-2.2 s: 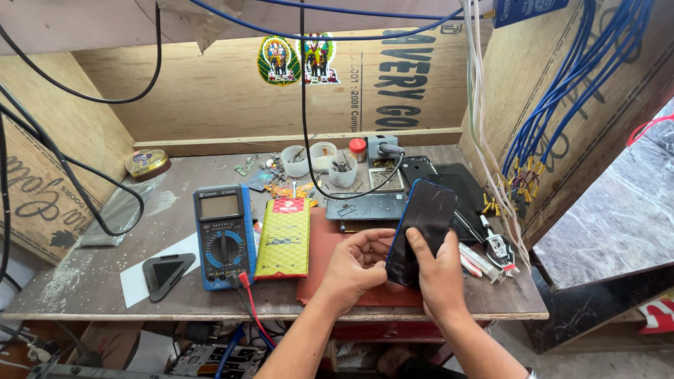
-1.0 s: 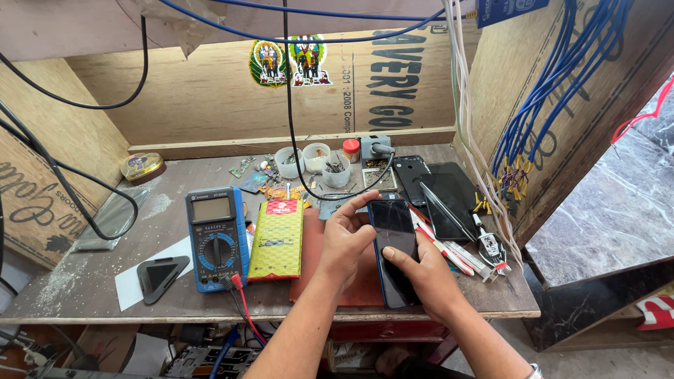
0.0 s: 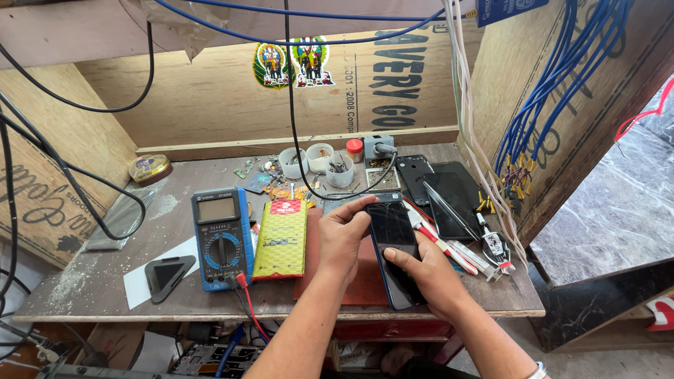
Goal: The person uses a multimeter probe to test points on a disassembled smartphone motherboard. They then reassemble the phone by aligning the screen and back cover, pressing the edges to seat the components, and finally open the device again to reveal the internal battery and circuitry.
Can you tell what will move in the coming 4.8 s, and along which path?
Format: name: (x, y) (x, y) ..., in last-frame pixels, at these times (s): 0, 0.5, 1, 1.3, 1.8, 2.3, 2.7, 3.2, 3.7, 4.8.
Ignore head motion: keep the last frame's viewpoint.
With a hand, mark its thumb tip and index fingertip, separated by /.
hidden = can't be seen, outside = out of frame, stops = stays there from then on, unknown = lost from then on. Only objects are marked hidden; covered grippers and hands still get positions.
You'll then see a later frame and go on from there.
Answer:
smartphone body with screen and battery: (397, 254) (396, 257) (391, 259) (401, 252) (374, 244) (369, 244) (371, 244) (373, 243) (373, 244) (355, 251)
left hand: (368, 213)/(374, 197) (364, 211)/(371, 199) (359, 208)/(367, 199) (382, 233)/(371, 211) (386, 252)/(372, 222) (381, 246)/(358, 223) (389, 256)/(361, 221) (391, 259)/(365, 221) (389, 262)/(369, 221) (346, 252)/(375, 243)
right hand: (388, 250)/(387, 242) (388, 254)/(387, 242) (384, 259)/(388, 239) (392, 256)/(399, 230) (384, 283)/(385, 237) (397, 293)/(387, 256) (395, 290)/(391, 261) (399, 288)/(393, 260) (416, 246)/(412, 250) (401, 272)/(394, 258)

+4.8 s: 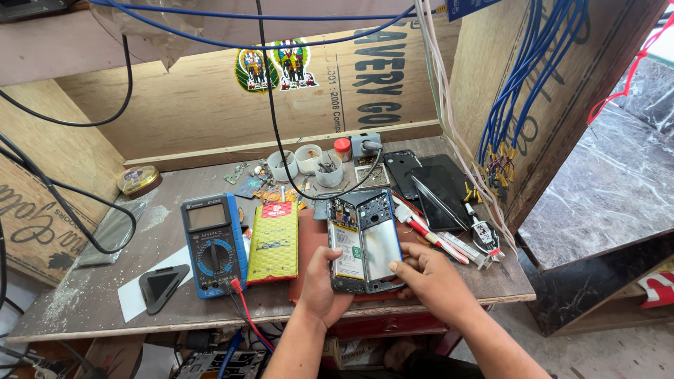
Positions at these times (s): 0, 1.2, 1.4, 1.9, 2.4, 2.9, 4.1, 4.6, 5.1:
smartphone body with screen and battery: (347, 247) (316, 253) (315, 253) (323, 253) (338, 253) (343, 253) (330, 252) (335, 253) (345, 258)
blue-edged phone back housing: (381, 242) (400, 254) (390, 254) (384, 246) stops
blue fingerprint sensor with flex cable: hidden (305, 226) (302, 227) (314, 223) (338, 222) (344, 223) (385, 249) stops
left hand: (338, 249)/(366, 238) (303, 265)/(320, 218) (303, 265)/(317, 217) (310, 266)/(327, 217) (315, 249)/(351, 227) (322, 249)/(357, 234) (305, 246)/(337, 221) (306, 242)/(346, 220) (317, 247)/(362, 229)
right hand: (393, 265)/(386, 252) (425, 253)/(408, 246) (409, 248)/(401, 238) (393, 237)/(392, 223) (366, 229)/(367, 221) (358, 229)/(361, 224) (392, 241)/(400, 240) (399, 239)/(402, 239) (402, 241)/(403, 243)

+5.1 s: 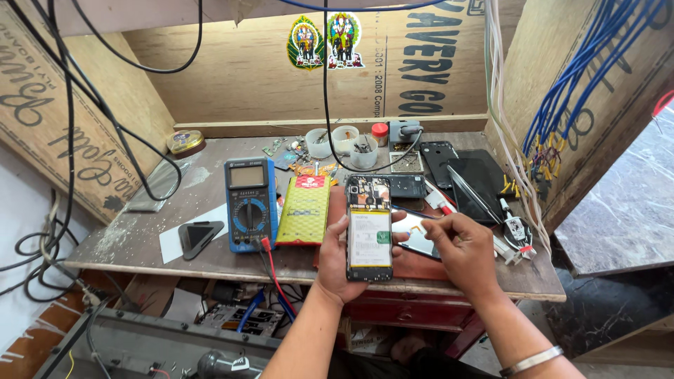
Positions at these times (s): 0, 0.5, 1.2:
right hand: (428, 221)/(429, 225) (419, 231)/(422, 232) (401, 228)/(405, 216)

